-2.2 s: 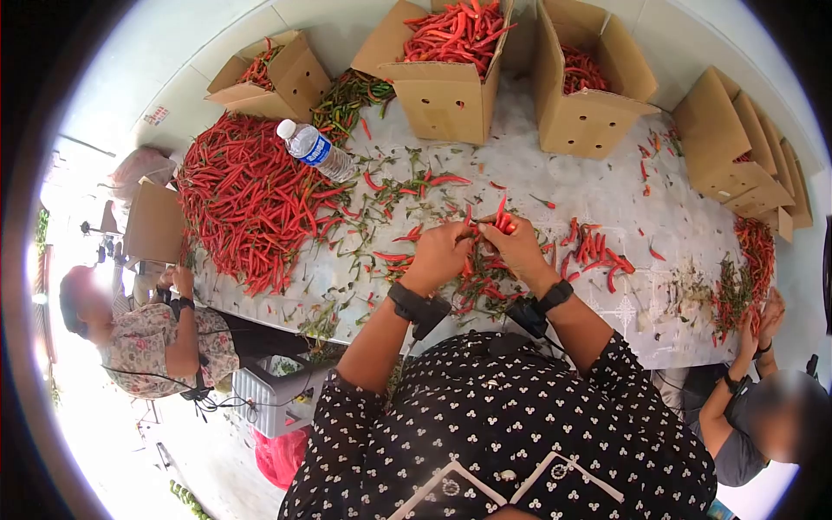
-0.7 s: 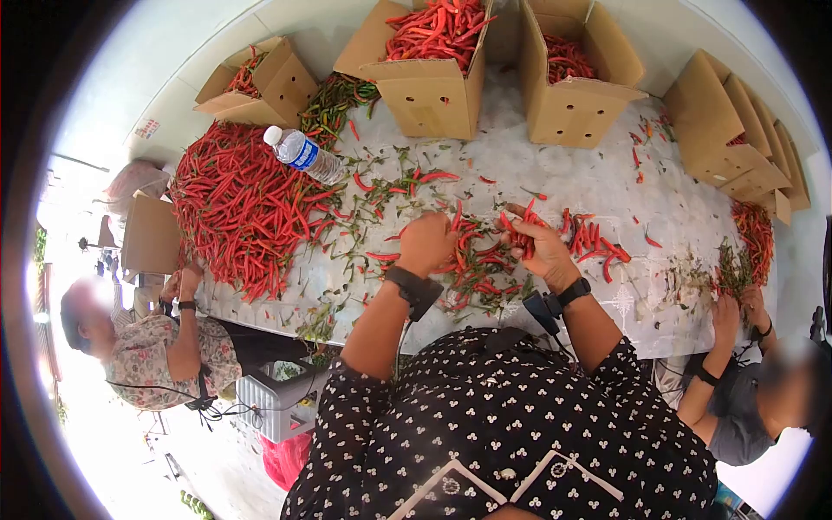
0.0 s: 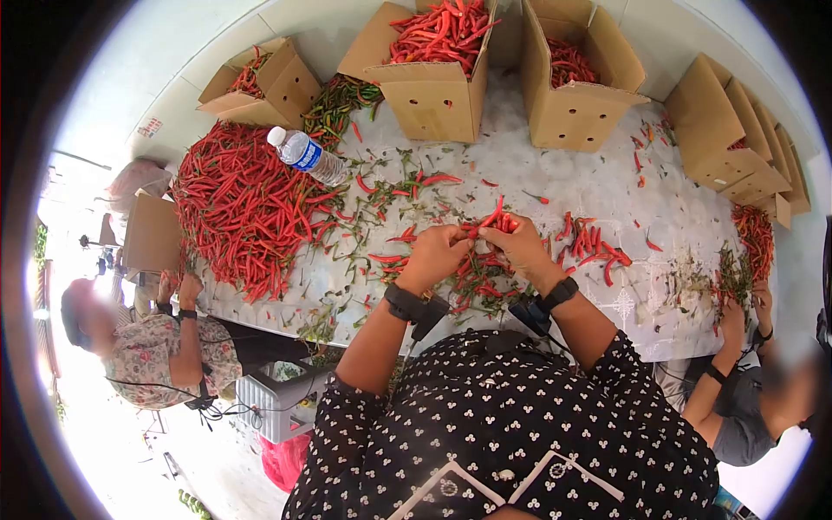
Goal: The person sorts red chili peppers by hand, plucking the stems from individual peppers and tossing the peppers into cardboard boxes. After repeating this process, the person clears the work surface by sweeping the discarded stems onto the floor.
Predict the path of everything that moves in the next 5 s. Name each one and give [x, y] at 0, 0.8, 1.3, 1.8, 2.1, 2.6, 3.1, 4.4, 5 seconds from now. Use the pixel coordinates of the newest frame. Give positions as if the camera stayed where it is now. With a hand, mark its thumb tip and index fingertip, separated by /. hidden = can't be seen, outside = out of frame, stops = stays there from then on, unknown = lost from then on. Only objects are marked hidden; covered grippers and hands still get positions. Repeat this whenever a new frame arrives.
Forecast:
first handful of red chili peppers: [498, 224] [522, 71] hidden hidden hidden hidden hidden hidden hidden
left hand: [468, 245]/[461, 240] [436, 242]/[433, 240] [414, 243]/[416, 237] [447, 252]/[441, 247] [440, 251]/[438, 246] [453, 250]/[456, 251] [470, 264]/[473, 268] [445, 264]/[451, 266] [454, 256]/[446, 256]
right hand: [483, 230]/[482, 228] [506, 71]/[505, 73] [429, 3]/outside [476, 247]/[466, 233] [471, 243]/[469, 234] [474, 254]/[468, 244] [473, 243]/[471, 242] [451, 258]/[450, 249] [458, 268]/[464, 264]

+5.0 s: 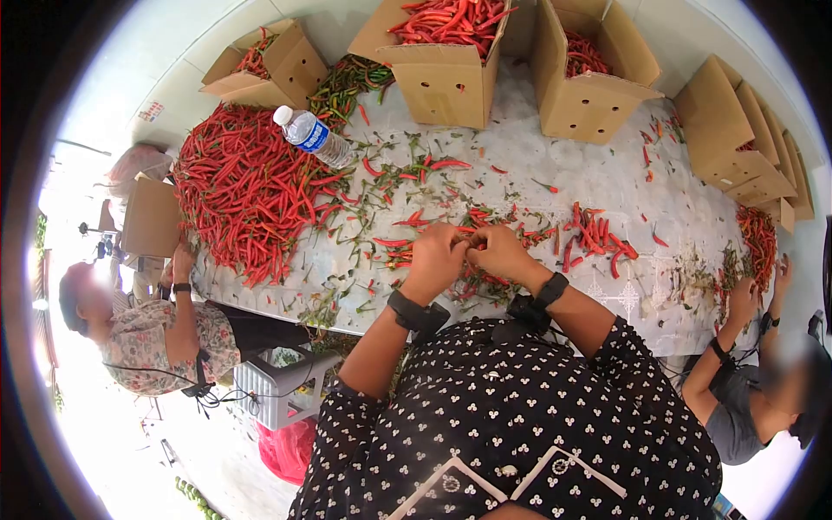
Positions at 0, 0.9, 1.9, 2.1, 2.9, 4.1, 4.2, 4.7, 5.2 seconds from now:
second handful of red chili peppers: hidden [496, 229] [499, 229] [514, 227] [480, 223] [473, 230] [468, 231] [464, 246] [473, 247]
left hand: [463, 242]/[455, 241] [468, 241]/[466, 238] [476, 239]/[471, 234] [475, 262]/[475, 259] [454, 234]/[452, 234] [431, 236]/[431, 233] [439, 239]/[441, 236] [437, 237]/[435, 243] [406, 253]/[403, 246]
right hand: [466, 254]/[472, 250] [488, 229]/[488, 236] [495, 218]/[492, 223] [513, 215]/[509, 216] [466, 225]/[461, 227] [454, 237]/[453, 239] [450, 239]/[449, 241] [452, 258]/[454, 260] [471, 245]/[463, 249]

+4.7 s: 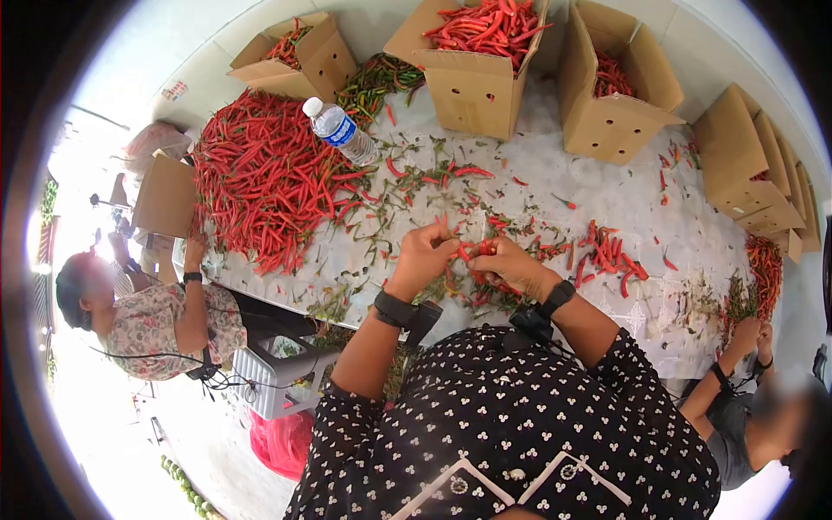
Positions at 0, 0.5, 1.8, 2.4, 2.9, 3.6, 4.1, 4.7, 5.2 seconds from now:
second handful of red chili peppers: [482, 253] [492, 255] [503, 223] [504, 248] [482, 224] [482, 245] [490, 235] [508, 211] [501, 204]
left hand: [457, 242]/[454, 248] [423, 256]/[420, 248] [437, 233]/[437, 231] [454, 248]/[449, 238] [441, 233]/[440, 221] [436, 258]/[433, 252] [463, 251]/[459, 252] [454, 177]/[450, 168] [473, 209]/[470, 207]
right hand: [470, 264]/[471, 266] [490, 253]/[481, 256] [487, 221]/[489, 231] [491, 239]/[495, 244] [467, 217]/[469, 223] [465, 245]/[462, 243] [479, 224]/[478, 228] [504, 199]/[503, 202] [488, 198]/[487, 196]

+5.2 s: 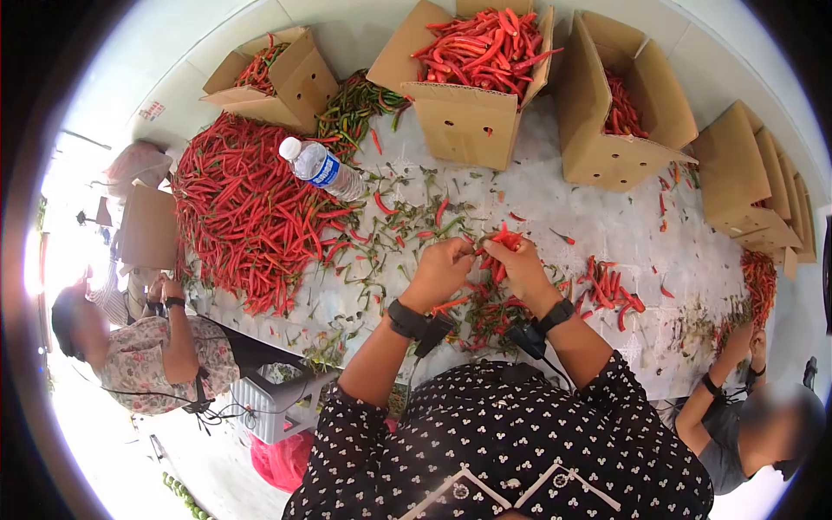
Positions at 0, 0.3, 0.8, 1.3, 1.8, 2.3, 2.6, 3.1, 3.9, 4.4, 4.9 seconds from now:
second handful of red chili peppers: [499, 251] [507, 252] [568, 71] hidden hidden hidden hidden hidden hidden hidden hidden
third handful of red chili peppers: hidden hidden hidden hidden hidden hidden [456, 280] [476, 265] [489, 280] [473, 281] [491, 294]
curved red chili pepper: [382, 205] [382, 205] [382, 205] [382, 205] [382, 205] [382, 205] [382, 205] [382, 205] [409, 244] [430, 275] hidden
left hand: [470, 258]/[467, 254] [478, 269]/[480, 266] [439, 211]/[432, 207] [444, 214]/[440, 208] [451, 263]/[451, 257] [441, 268]/[450, 276] [420, 254]/[416, 256] [418, 249]/[415, 244] [379, 201]/[375, 188] [428, 246]/[430, 253] [436, 264]/[434, 283]
right hand: [486, 244]/[484, 241] [503, 239]/[500, 244] [547, 54]/[547, 69] outside [460, 258]/[458, 256] [459, 278]/[461, 273] [458, 289]/[460, 287] [466, 268]/[461, 263] [482, 259]/[478, 268] [461, 268]/[456, 271] [480, 293]/[475, 288]

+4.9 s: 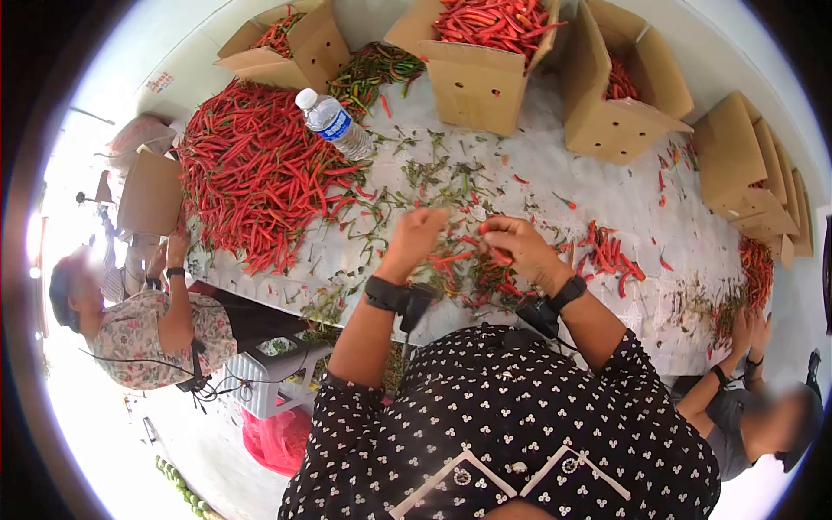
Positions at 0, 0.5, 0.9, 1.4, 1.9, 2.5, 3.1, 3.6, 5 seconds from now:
third handful of red chili peppers: [497, 243] [514, 263] [504, 268] [618, 129] [555, 21] hidden hidden hidden hidden
fourth handful of red chili peppers: hidden hidden hidden hidden hidden hidden [618, 247] [608, 234] [628, 276]
left hand: [443, 213]/[440, 232] [472, 248]/[467, 251] [478, 254]/[473, 263] [434, 233]/[418, 246] [439, 255]/[427, 262] [419, 260]/[418, 250] [435, 274]/[433, 270] stops
right hand: [486, 241]/[480, 237] [502, 257]/[503, 258] [493, 268]/[492, 272] [621, 114]/[607, 125] outside [634, 254]/[637, 246] [616, 246]/[607, 251] [604, 240]/[615, 237] [638, 262]/[635, 268]

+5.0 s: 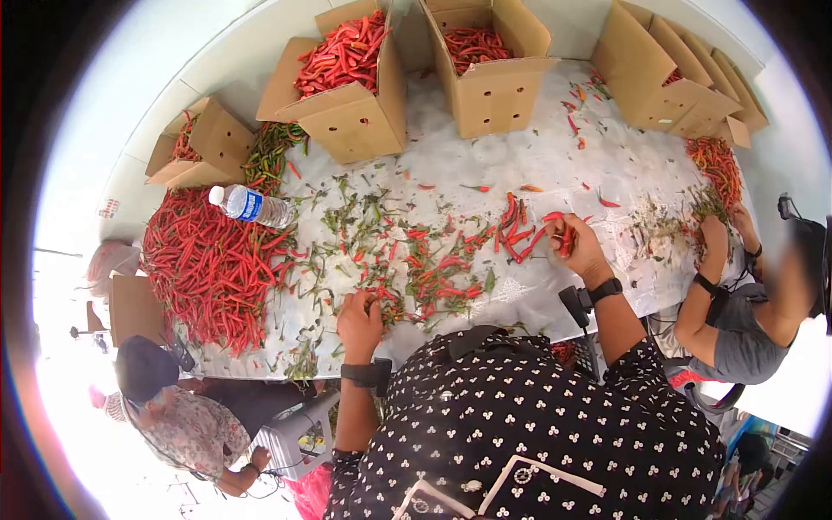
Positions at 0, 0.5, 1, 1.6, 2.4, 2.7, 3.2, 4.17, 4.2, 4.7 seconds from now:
fourth handful of red chili peppers: [563, 234] [533, 217] [526, 233] [498, 230] [487, 109] [499, 3] hidden hidden hidden hidden
fifth handful of red chili peppers: hidden hidden hidden hidden [496, 250] [496, 250] [505, 253] [489, 212] [487, 212] [513, 193]
right hand: [569, 215]/[567, 223] [526, 221]/[538, 216] [520, 216]/[514, 222] [485, 212]/[482, 225] [482, 76]/[475, 99] outside [504, 259]/[508, 242] [491, 213]/[493, 204] [489, 212]/[491, 201] [509, 179]/[505, 181]

